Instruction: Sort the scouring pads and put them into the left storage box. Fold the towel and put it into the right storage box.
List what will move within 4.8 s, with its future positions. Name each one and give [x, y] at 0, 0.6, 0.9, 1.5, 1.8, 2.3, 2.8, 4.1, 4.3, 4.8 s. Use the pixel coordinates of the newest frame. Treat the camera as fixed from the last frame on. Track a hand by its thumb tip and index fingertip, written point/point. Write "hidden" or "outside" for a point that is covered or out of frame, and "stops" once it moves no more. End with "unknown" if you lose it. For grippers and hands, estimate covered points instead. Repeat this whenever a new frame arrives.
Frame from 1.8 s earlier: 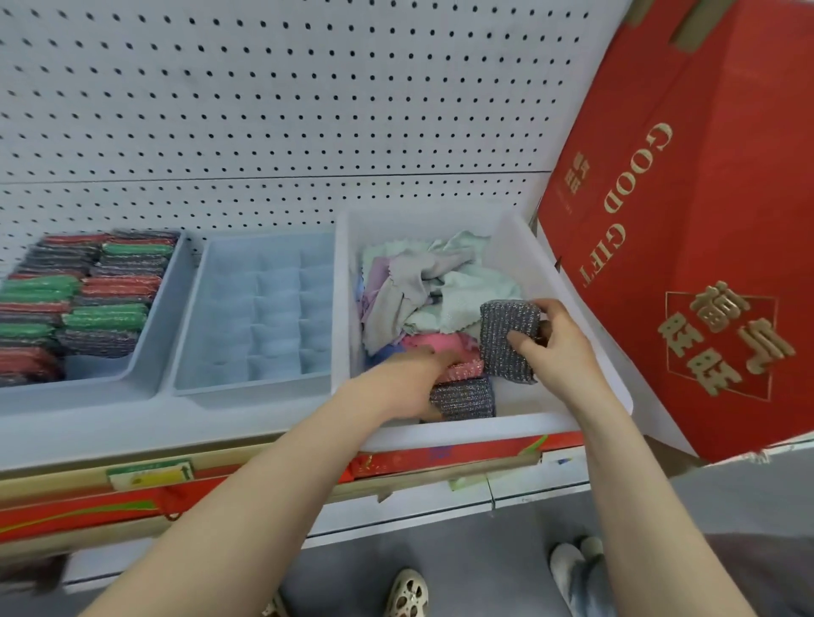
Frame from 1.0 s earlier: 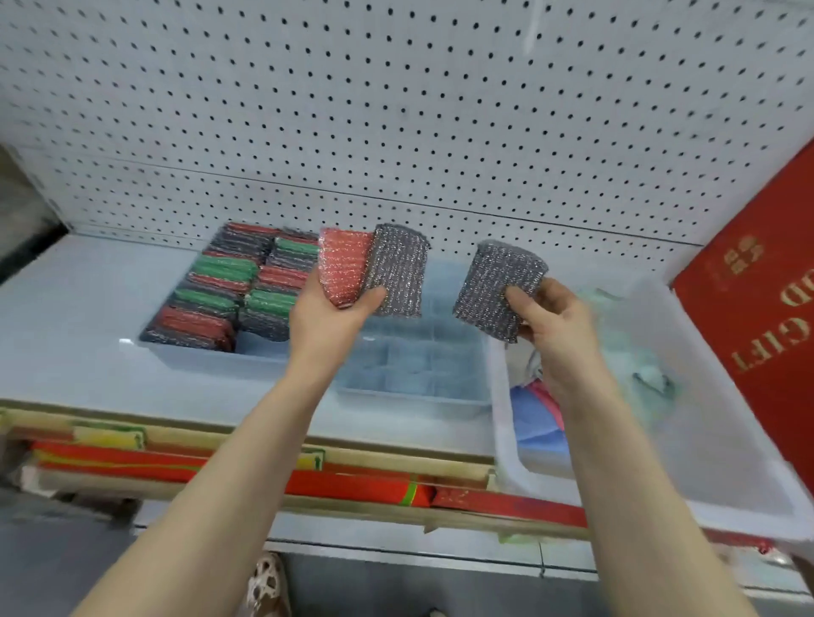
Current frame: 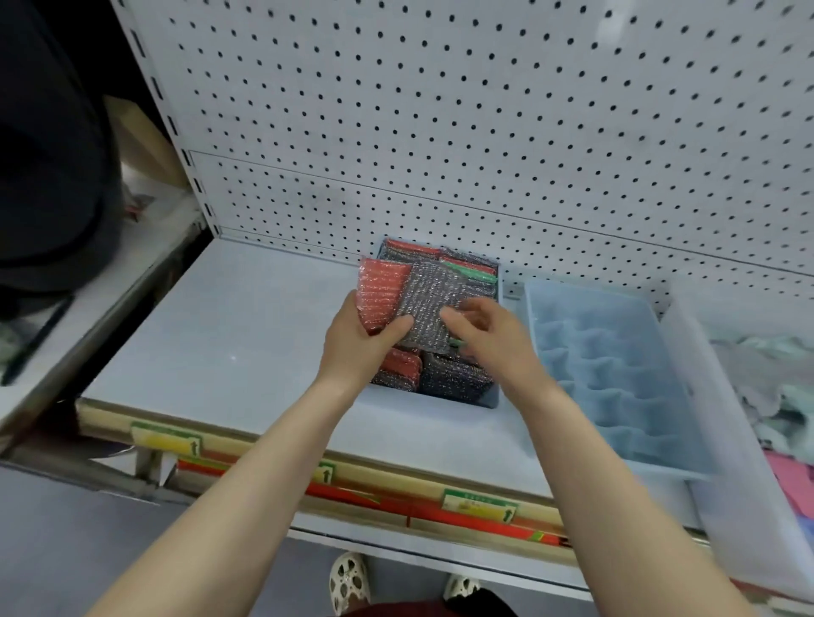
dark gray scouring pad: [429, 307] [444, 386] [460, 383] stops
red scouring pad: [382, 293] [396, 308] [429, 321] [446, 384] [443, 389] [470, 395] stops
gray towel: [758, 371] [758, 371] [758, 371] [758, 371] [758, 371] [758, 371] [740, 372] [716, 246] [702, 246] [659, 296]
left hand: [410, 317]/[390, 295] [388, 314]/[384, 305] [418, 326]/[417, 320] [405, 369]/[407, 345] [406, 368]/[409, 341] [417, 351]/[409, 348] [618, 332]/[616, 328] [632, 198]/[615, 198] [579, 159]/[582, 161] [664, 199]/[688, 194]
right hand: [441, 310]/[452, 306] [459, 383]/[462, 375] [441, 333]/[450, 302] [448, 384]/[448, 363] [454, 392]/[454, 388] [478, 370]/[474, 359] [746, 390]/[759, 376] outside outside [705, 214]/[726, 206]

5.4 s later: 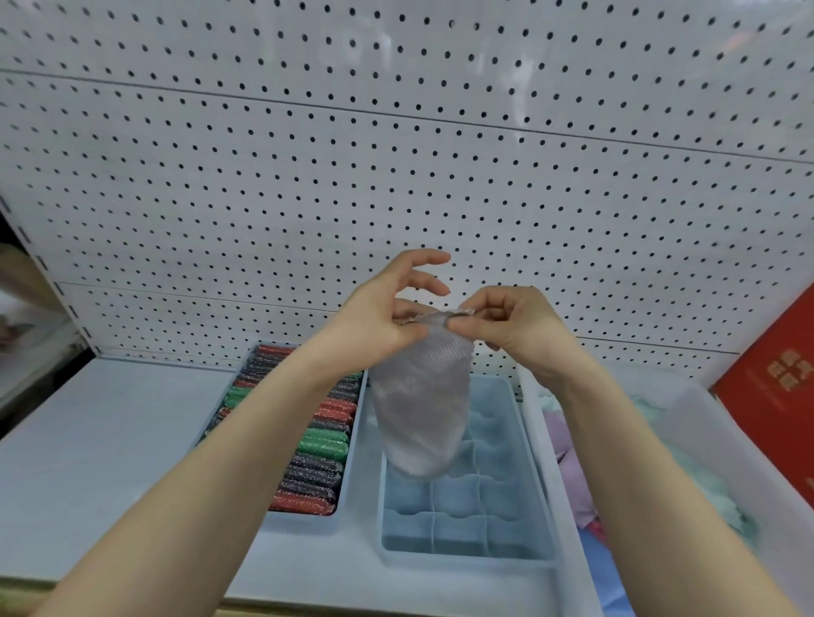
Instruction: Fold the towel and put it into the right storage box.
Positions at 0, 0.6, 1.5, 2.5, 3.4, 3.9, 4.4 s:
gray towel: [422, 392] [433, 348] [449, 377] [434, 323] [452, 334] [420, 321] [411, 324]
left hand: [432, 327]/[447, 259] [404, 281]/[407, 267] [408, 277]/[417, 286] [410, 239]/[418, 228] [427, 278]/[442, 267] [418, 291]/[409, 293] [411, 313]/[409, 316]
right hand: [449, 324]/[457, 320] [470, 290]/[473, 281] [479, 273]/[492, 276] [446, 334]/[436, 327] [479, 301]/[473, 304] [436, 324]/[446, 296] [430, 350]/[421, 313]

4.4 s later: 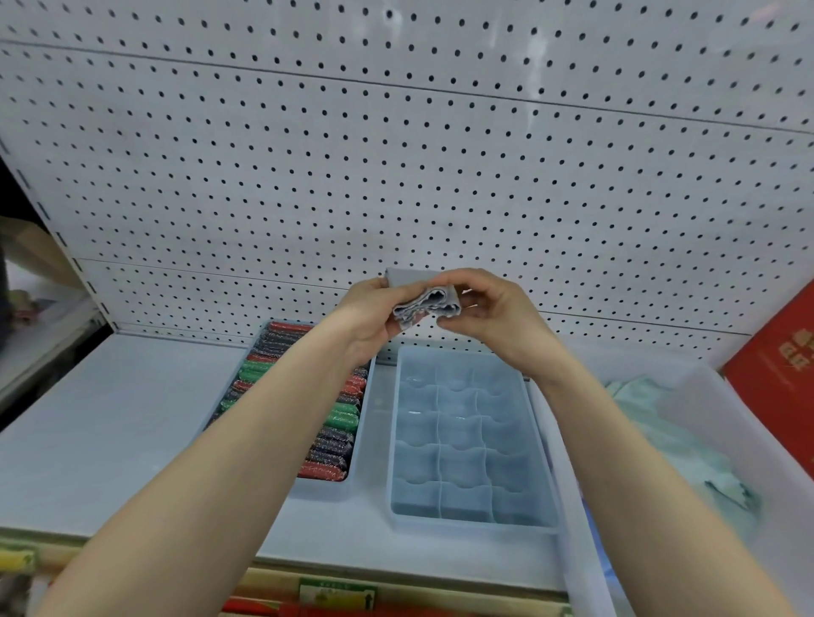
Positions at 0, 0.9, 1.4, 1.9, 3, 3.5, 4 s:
gray towel: [422, 295] [434, 281] [426, 286] [435, 300] [416, 365] [399, 362] [396, 366]
light blue divided storage box: [468, 441] [468, 441] [468, 441] [468, 441] [468, 441] [437, 430] [438, 430]
left hand: [421, 287]/[419, 290] [401, 263]/[435, 322] [421, 320]/[437, 294] [423, 306]/[423, 286] [395, 384]/[383, 349] [375, 374]/[377, 358] [374, 372]/[376, 356]
right hand: [440, 322]/[432, 286] [451, 294]/[443, 284] [444, 297]/[450, 303] [450, 311]/[441, 288] [423, 372]/[426, 361] [403, 365]/[405, 366] [396, 365]/[399, 368]

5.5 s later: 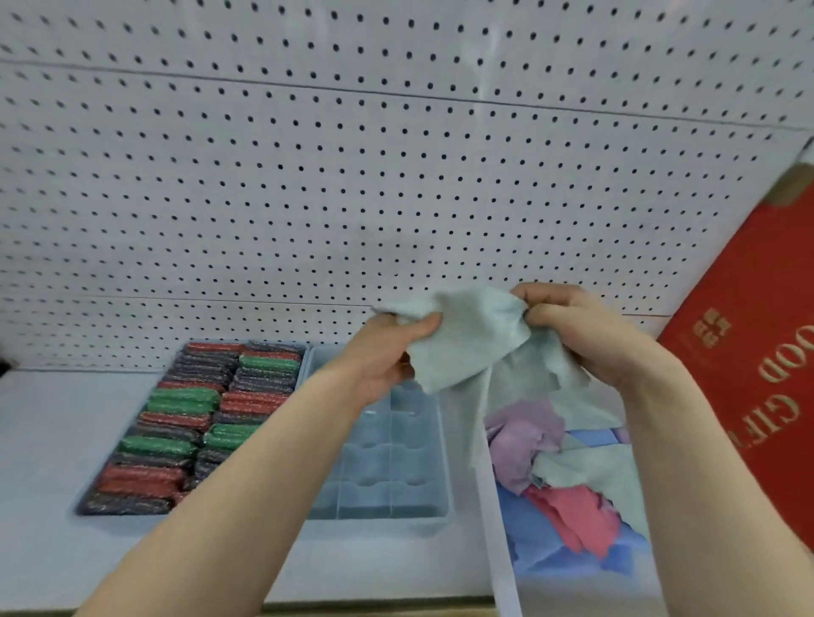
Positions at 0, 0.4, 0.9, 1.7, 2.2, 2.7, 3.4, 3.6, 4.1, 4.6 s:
mint green towel: [477, 341] [402, 354] [362, 337] [358, 374] [360, 351] [363, 359] [351, 325] [350, 328] [355, 320] [388, 368]
left hand: [438, 315]/[444, 318] [402, 316]/[396, 261] [319, 274]/[319, 286] [264, 277]/[277, 267] [321, 271]/[327, 272] [315, 303]/[318, 283] [271, 241]/[288, 258] [291, 236]/[270, 284] [302, 258]/[321, 242] [340, 331]/[342, 328]
right hand: [526, 331]/[502, 330] [388, 300]/[380, 278] [346, 262]/[351, 268] [332, 354]/[317, 355] [325, 282]/[335, 272] [335, 282]/[341, 284] [356, 250]/[375, 250] [360, 241]/[368, 248] [358, 227]/[357, 225] [346, 315]/[349, 317]

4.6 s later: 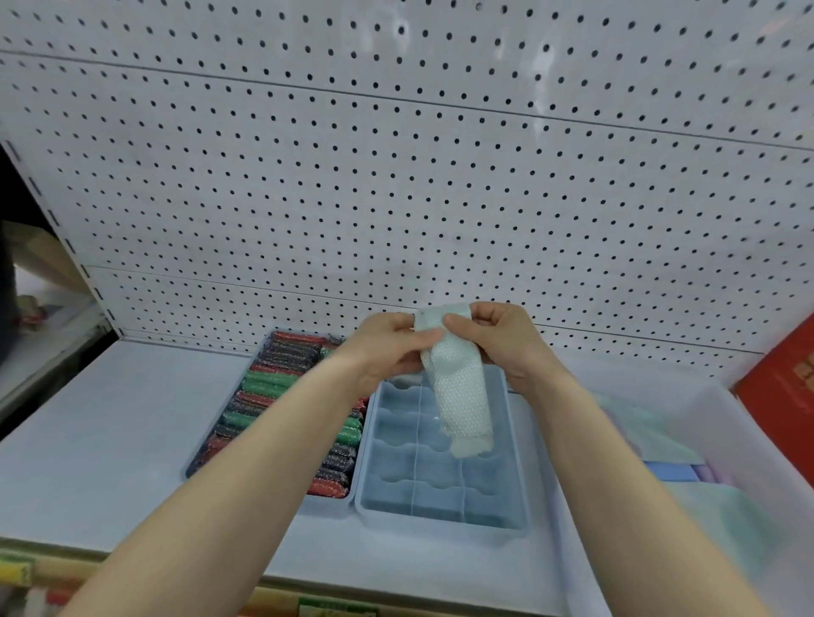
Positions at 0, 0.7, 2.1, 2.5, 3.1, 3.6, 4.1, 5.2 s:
mint green towel: [455, 375] [453, 328] [422, 325] [408, 359] [433, 367] [428, 370] [426, 373] [449, 384]
lilac towel: [590, 443] [590, 443] [590, 443] [590, 443] [590, 443] [590, 443] [590, 443] [576, 354]
left hand: [441, 336]/[439, 333] [440, 310]/[440, 292] [411, 325]/[410, 306] [393, 342]/[404, 344] [378, 389]/[382, 367] [380, 379]/[387, 363] [378, 380]/[384, 365] [598, 374]/[587, 316]
right hand: [447, 321]/[446, 323] [480, 285]/[455, 262] [437, 329]/[441, 305] [430, 365]/[423, 357] [451, 376]/[453, 367] [448, 382]/[440, 378] [438, 382]/[435, 379] [602, 308]/[610, 301]

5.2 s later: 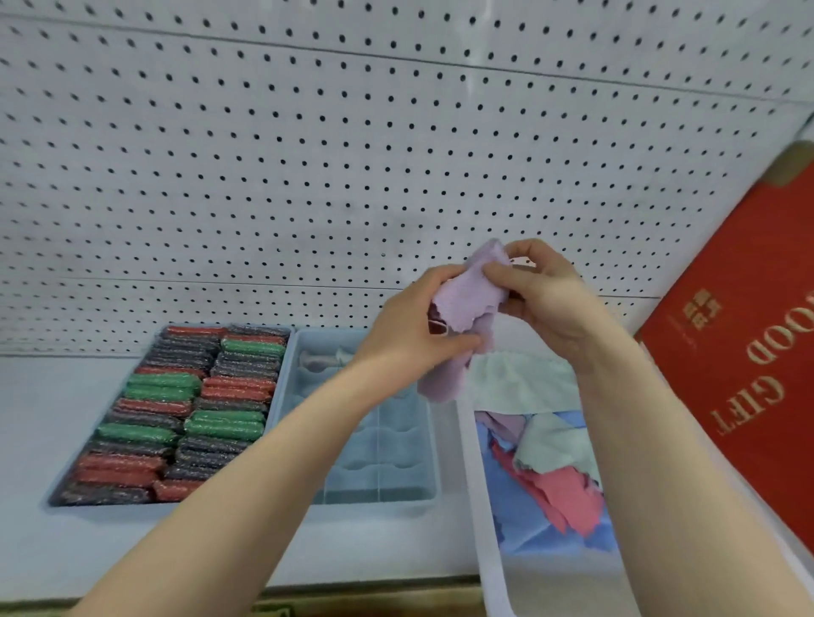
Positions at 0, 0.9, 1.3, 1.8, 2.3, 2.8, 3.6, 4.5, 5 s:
lilac towel: [463, 318] [299, 338] [352, 333] [347, 302] [319, 321] [296, 327] [340, 291] [321, 300] [336, 298]
left hand: [482, 337]/[469, 278] [328, 275]/[340, 240] [330, 299]/[331, 297] [278, 262]/[263, 275] [273, 250]/[260, 256] [279, 228]/[274, 239] [292, 232]/[305, 221] [311, 247]/[329, 225] [294, 227]/[307, 239]
right hand: [488, 267]/[496, 259] [343, 310]/[350, 292] [336, 257]/[331, 250] [398, 211]/[397, 206] [348, 240]/[345, 240] [299, 272]/[310, 267] [372, 232]/[380, 230] [332, 223]/[321, 235] [324, 287]/[325, 290]

